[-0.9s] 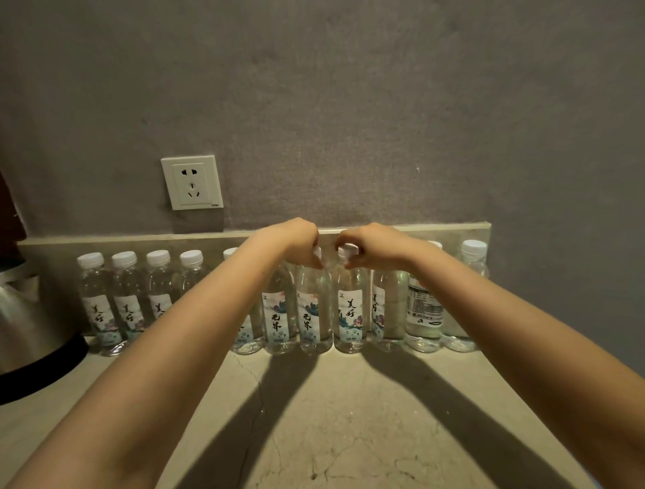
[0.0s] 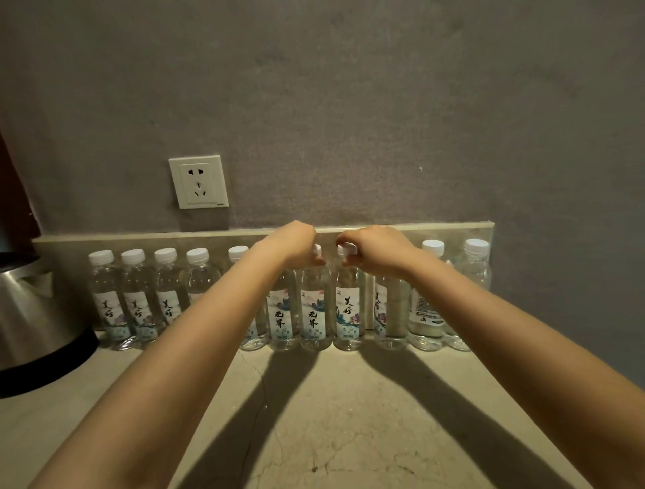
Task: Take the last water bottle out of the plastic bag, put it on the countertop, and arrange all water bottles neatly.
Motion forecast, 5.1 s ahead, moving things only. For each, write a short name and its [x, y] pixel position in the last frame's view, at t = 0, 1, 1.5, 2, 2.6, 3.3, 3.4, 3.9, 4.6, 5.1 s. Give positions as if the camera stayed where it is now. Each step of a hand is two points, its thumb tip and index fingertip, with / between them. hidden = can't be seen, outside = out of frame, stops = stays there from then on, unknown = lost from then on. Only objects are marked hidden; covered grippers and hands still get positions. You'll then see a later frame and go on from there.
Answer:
clear water bottle with white cap: [314, 303] [343, 299] stops
left hand: [324, 258]/[305, 259] [405, 252]/[390, 248] [395, 254]/[376, 252] [397, 261]/[379, 256] [393, 259]/[377, 254] [394, 256]/[372, 254] [394, 255]/[372, 253] [443, 194]/[430, 190] [430, 255]/[416, 251] [429, 255]/[418, 246]
right hand: [341, 257]/[335, 239] [425, 246]/[422, 234] [419, 255]/[409, 244] [415, 261]/[407, 246] [417, 263]/[405, 246] [418, 260]/[401, 243] [419, 261]/[401, 244] [466, 221]/[456, 211] [457, 261]/[442, 249] [452, 260]/[443, 242]

